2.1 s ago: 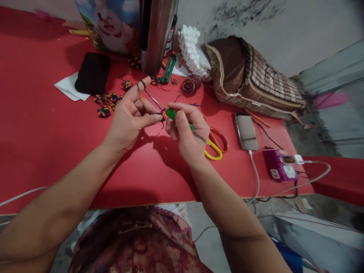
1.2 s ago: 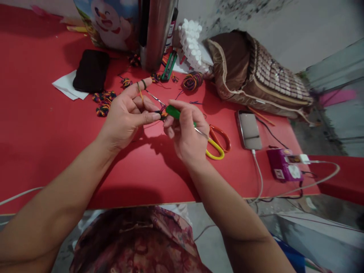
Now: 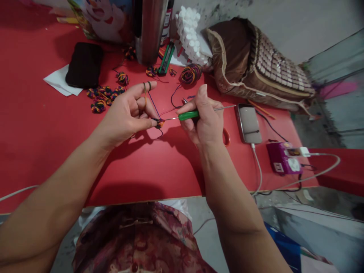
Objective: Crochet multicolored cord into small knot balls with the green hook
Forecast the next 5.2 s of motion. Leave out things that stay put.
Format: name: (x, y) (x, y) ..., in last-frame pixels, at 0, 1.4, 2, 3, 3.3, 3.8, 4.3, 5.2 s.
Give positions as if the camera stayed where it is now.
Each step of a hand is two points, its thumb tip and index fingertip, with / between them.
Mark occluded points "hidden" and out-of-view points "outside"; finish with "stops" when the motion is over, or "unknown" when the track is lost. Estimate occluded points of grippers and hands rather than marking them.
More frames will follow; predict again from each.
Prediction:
green-handled crochet hook: (195, 114) (171, 126) (174, 129) (184, 114) (181, 110) (177, 111) (175, 115) (187, 115)
multicolored crochet piece with trailing cord: (159, 124) (152, 109) (151, 107) (162, 114) (162, 107) (157, 108) (159, 109) (155, 107)
left hand: (158, 126)/(159, 87) (154, 110)/(146, 93) (156, 109)/(146, 69) (164, 119)/(158, 84) (163, 113)/(153, 80) (160, 109)/(153, 78) (170, 108)/(156, 86) (160, 108)/(151, 80)
right hand: (206, 76)/(177, 114) (152, 123)/(147, 111) (157, 117)/(151, 115) (188, 90)/(167, 109) (199, 88)/(165, 98) (189, 91)/(160, 101) (170, 100)/(160, 105) (189, 99)/(171, 105)

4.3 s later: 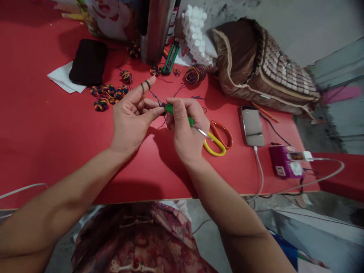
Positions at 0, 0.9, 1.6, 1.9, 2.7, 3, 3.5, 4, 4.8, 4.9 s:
green-handled crochet hook: (179, 115) (192, 115) (197, 116) (199, 116) (188, 111) (190, 115) (188, 110) (187, 110) (193, 109) (193, 109)
multicolored crochet piece with trailing cord: (163, 109) (159, 106) (156, 108) (156, 110) (163, 109) (166, 113) (171, 110) (168, 106) (174, 104) (174, 106)
left hand: (175, 108)/(161, 85) (164, 108)/(157, 79) (164, 111)/(158, 80) (164, 113)/(160, 84) (169, 110)/(162, 79) (176, 112)/(166, 83) (175, 117)/(166, 83) (171, 112)/(162, 80) (156, 86)/(169, 83) (163, 91)/(174, 82)
right hand: (176, 100)/(165, 105) (195, 100)/(175, 105) (198, 96)/(178, 106) (203, 95)/(178, 107) (195, 89)/(171, 100) (201, 88)/(172, 102) (182, 95)/(173, 99) (174, 99)/(169, 95) (178, 98)/(179, 96) (179, 100)/(178, 96)

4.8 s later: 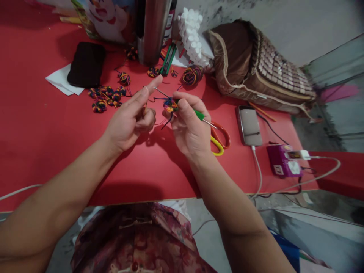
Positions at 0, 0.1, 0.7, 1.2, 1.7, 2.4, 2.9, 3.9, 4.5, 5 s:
green-handled crochet hook: (189, 109) (189, 109) (207, 103) (200, 106) (198, 105) (186, 114) (182, 115) (184, 108) (194, 113) (197, 113)
multicolored crochet piece with trailing cord: (171, 105) (170, 107) (195, 96) (182, 103) (182, 105) (164, 103) (160, 104) (164, 108) (167, 121) (162, 116)
left hand: (153, 87)/(165, 85) (158, 92)/(171, 83) (170, 108)/(174, 99) (160, 99)/(163, 98) unknown
right hand: (174, 99)/(176, 97) (175, 101)/(175, 97) (200, 95)/(185, 86) (187, 99)/(179, 92) (186, 94)/(180, 94) (170, 103)/(165, 97) (169, 107)/(161, 101) (192, 88)/(168, 100) (194, 80)/(180, 115) (205, 80)/(179, 110)

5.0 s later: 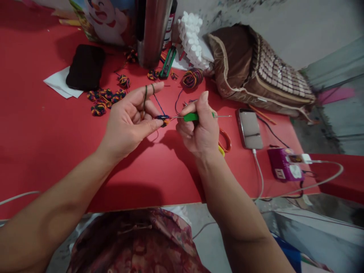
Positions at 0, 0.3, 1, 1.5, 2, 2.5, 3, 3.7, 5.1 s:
green-handled crochet hook: (198, 117) (199, 118) (189, 130) (169, 138) (192, 127) (194, 121) (192, 122) (188, 116) (192, 123)
multicolored crochet piece with trailing cord: (163, 121) (162, 120) (159, 118) (156, 113) (156, 116) (160, 118) (163, 119) (163, 110) (161, 114)
left hand: (168, 124)/(167, 91) (164, 122)/(165, 86) (171, 119)/(156, 93) (168, 111)/(153, 89) (161, 116)/(164, 83) (166, 118)/(163, 87) (171, 119)/(160, 85) (164, 116)/(156, 83) (162, 118)/(154, 87)
right hand: (206, 84)/(180, 114) (211, 82)/(181, 116) (179, 113)/(160, 121) (147, 128)/(147, 118) (185, 104)/(167, 119) (200, 90)/(176, 118) (202, 91)/(172, 115) (196, 85)/(171, 105) (188, 98)/(173, 112)

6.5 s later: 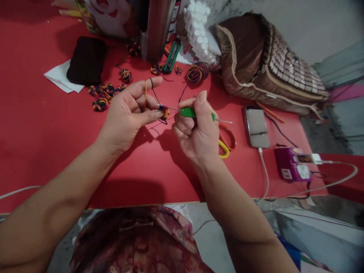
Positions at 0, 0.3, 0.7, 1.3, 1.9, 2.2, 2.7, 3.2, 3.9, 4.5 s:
green-handled crochet hook: (197, 114) (191, 113) (183, 127) (195, 120) (208, 115) (211, 115) (210, 120) (207, 121) stops
multicolored crochet piece with trailing cord: (164, 113) (169, 109) (165, 117) (175, 134) (171, 128) (170, 127) (166, 125) stops
left hand: (169, 116)/(163, 82) (170, 113)/(162, 79) (180, 116)/(165, 84) (178, 135)/(186, 105) (170, 130)/(177, 98) (169, 128)/(173, 96) (168, 128)/(171, 98) (168, 125)/(167, 98) (165, 127)/(173, 99) (164, 127)/(173, 99)
right hand: (213, 73)/(178, 108) (210, 81)/(173, 103) (173, 110)/(160, 114) (207, 70)/(186, 121) (233, 64)/(191, 116) (239, 62)/(190, 116) (219, 74)/(183, 119) (222, 73)/(183, 122) (231, 74)/(186, 117) (218, 78)/(182, 119)

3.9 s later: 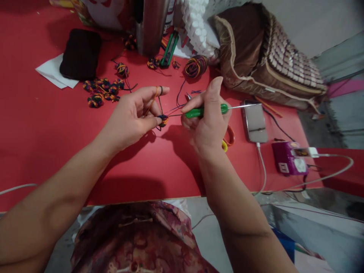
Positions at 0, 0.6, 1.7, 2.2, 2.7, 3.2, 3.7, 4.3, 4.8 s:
green-handled crochet hook: (206, 111) (204, 113) (172, 131) (185, 125) (186, 123) (201, 114) (200, 111) (191, 108) (183, 105)
multicolored crochet piece with trailing cord: (163, 121) (162, 120) (157, 107) (159, 108) (157, 108) (160, 116) (166, 115) (165, 106) (159, 104)
left hand: (163, 122)/(170, 93) (162, 122)/(171, 93) (172, 105)/(160, 80) (169, 109)/(164, 73) (170, 109)/(162, 58) (164, 113)/(176, 90) (175, 114)/(171, 80) (169, 109)/(163, 82) (169, 103)/(157, 74)
right hand: (229, 65)/(183, 111) (216, 69)/(180, 114) (153, 118)/(151, 111) (172, 109)/(161, 111) (173, 110)/(161, 113) (197, 81)/(174, 112) (228, 78)/(176, 110) (216, 73)/(173, 101) (188, 85)/(166, 97)

